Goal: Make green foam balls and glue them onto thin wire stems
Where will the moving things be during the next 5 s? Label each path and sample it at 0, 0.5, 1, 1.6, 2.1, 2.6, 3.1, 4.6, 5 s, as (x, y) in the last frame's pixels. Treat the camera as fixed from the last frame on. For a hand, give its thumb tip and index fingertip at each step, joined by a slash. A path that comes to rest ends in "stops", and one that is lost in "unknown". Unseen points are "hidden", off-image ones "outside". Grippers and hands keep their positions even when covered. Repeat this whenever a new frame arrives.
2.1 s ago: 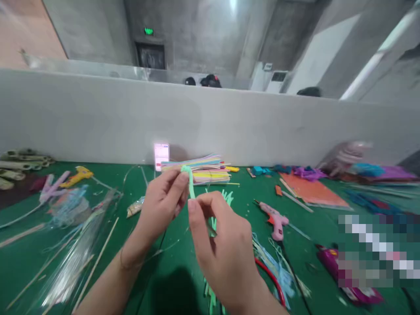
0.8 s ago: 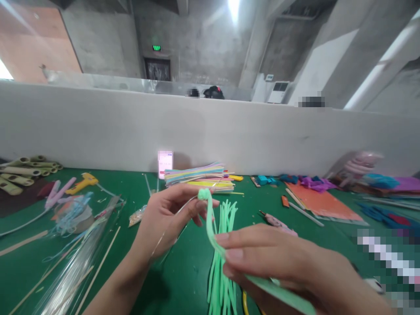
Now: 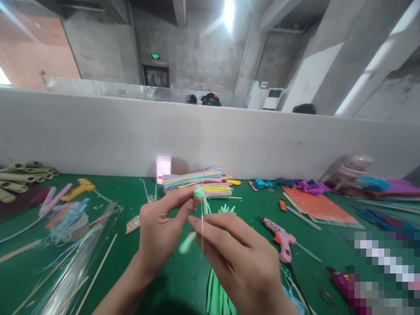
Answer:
green pipe cleaner ball on wire stem: (199, 193) (194, 188) (210, 200) (218, 217) (217, 223) (202, 207) (199, 213) (200, 199) (199, 204)
left hand: (195, 199)/(199, 189) (186, 195)/(194, 183) (199, 209)/(211, 201) (219, 223)/(225, 224) (221, 229)/(225, 225) (205, 212)/(207, 208) (199, 223)/(200, 225) (186, 188)/(185, 189) (181, 189)/(181, 189)
right hand: (203, 233)/(192, 224) (208, 231)/(198, 217) (216, 177)/(208, 184) (209, 169)/(203, 177) (219, 174)/(215, 182) (210, 219)/(207, 200) (200, 222)/(203, 219) (207, 212)/(207, 205) (195, 213)/(194, 214)

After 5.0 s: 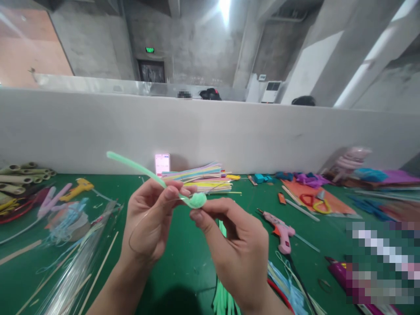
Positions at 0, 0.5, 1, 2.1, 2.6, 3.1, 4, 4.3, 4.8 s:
green pipe cleaner ball on wire stem: (198, 200) (192, 204) (184, 235) (199, 208) (202, 198) (194, 196) (189, 183) (183, 176) (172, 180)
left hand: (178, 186)/(178, 186) (180, 183)/(179, 185) (178, 192)/(179, 195) (166, 217)/(154, 223) (193, 208)/(187, 229) (200, 207)/(197, 215) (189, 184)/(188, 180) (179, 180)/(177, 174) (172, 180)/(175, 174)
right hand: (194, 209)/(193, 211) (194, 216)/(201, 196) (183, 235)/(184, 227) (213, 216)/(205, 206) (211, 206)/(204, 197) (201, 199)/(193, 195) (194, 190)/(185, 185) (190, 187)/(177, 178) (180, 191)/(171, 179)

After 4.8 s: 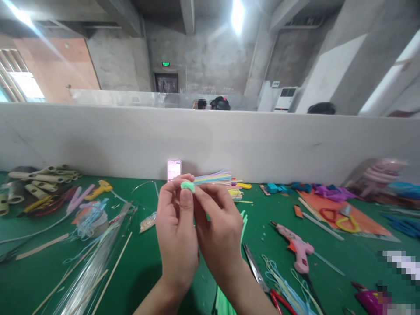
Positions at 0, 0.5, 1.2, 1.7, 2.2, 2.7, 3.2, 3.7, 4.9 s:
green pipe cleaner ball on wire stem: (188, 186) (188, 184) (201, 189) (204, 185) (206, 185) (215, 194) (214, 196) (225, 201) (193, 196)
left hand: (187, 186)/(190, 181) (188, 185)/(189, 183) (202, 187)/(202, 186) (204, 184)/(200, 183) (206, 186)/(201, 183) (210, 192)/(209, 187) (212, 197)/(205, 190) (217, 204)/(220, 197) (191, 198)/(194, 192)
right hand: (194, 197)/(186, 186) (203, 197)/(194, 183) (210, 200)/(205, 195) (210, 200)/(207, 191) (209, 200)/(204, 197) (213, 209)/(214, 201) (215, 216)/(218, 204) (242, 239)/(245, 213) outside/(274, 297)

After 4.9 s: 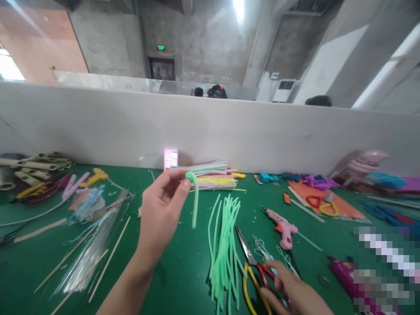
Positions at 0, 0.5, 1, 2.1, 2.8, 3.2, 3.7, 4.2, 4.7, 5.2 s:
green pipe cleaner ball on wire stem: (191, 177) (186, 194) (183, 185) (198, 194) (204, 197) (205, 197) (193, 201) (194, 206) (194, 214) (212, 235)
red and yellow handled scissors: (253, 262) (261, 256) (273, 246) (241, 215) (238, 206) (237, 205) (215, 207) (209, 222) (244, 235) (245, 241)
left hand: (189, 178)/(192, 173) (183, 194)/(186, 190) (183, 185)/(185, 184) (196, 196)/(198, 193) (202, 202)/(206, 198) (205, 201)/(207, 197) (193, 196)/(194, 195) unknown

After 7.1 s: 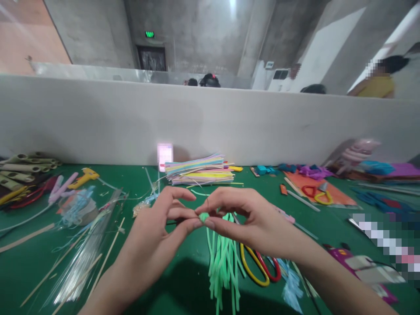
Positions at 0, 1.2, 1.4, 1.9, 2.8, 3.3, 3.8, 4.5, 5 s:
green pipe cleaner ball on wire stem: (204, 217) (201, 210) (201, 209) (205, 205) (214, 183) (212, 178) (214, 172) (224, 170) (172, 172)
left hand: (199, 216)/(192, 203) (196, 209)/(201, 213) (196, 209)/(202, 213) (197, 206)/(203, 212) (192, 205)/(197, 208) (188, 202)/(193, 206) (193, 203)/(197, 196) (198, 226)/(197, 228) (187, 216)/(183, 221)
right hand: (205, 221)/(199, 218) (199, 209)/(205, 215) (199, 208)/(203, 215) (204, 206)/(203, 209) (212, 182)/(215, 189) (210, 186)/(210, 177) (196, 184)/(197, 190) (210, 194)/(201, 193) (209, 199)/(209, 195)

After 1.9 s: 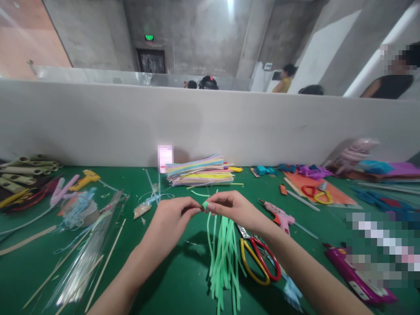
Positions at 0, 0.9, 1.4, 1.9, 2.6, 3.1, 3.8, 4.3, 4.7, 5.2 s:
green pipe cleaner ball on wire stem: (205, 206) (214, 184) (212, 179) (214, 173) (224, 171) (172, 174) (171, 178) (168, 177) (167, 169) (136, 156)
short green pipe cleaner piece: (200, 193) (200, 193) (200, 193) (200, 193) (200, 193) (200, 193) (200, 193) (200, 193) (196, 192) (209, 216)
long green pipe cleaner: (209, 236) (209, 236) (209, 236) (209, 236) (209, 236) (209, 235) (216, 232) (216, 240) hidden hidden
left hand: (198, 207)/(203, 212) (192, 205)/(198, 208) (188, 203)/(194, 207) (194, 203)/(198, 197) (199, 226)/(198, 228) (187, 216)/(183, 222) (185, 217)/(177, 222) (182, 214)/(175, 220) (180, 213)/(174, 219) (172, 199)/(164, 206)
right hand: (205, 207)/(204, 209) (212, 182)/(215, 190) (210, 187)/(210, 177) (197, 185)/(198, 191) (210, 195)/(202, 194) (209, 200)/(210, 196) (214, 196)/(215, 193) (217, 198)/(217, 190) (194, 197)/(196, 191) (211, 222)/(205, 211)

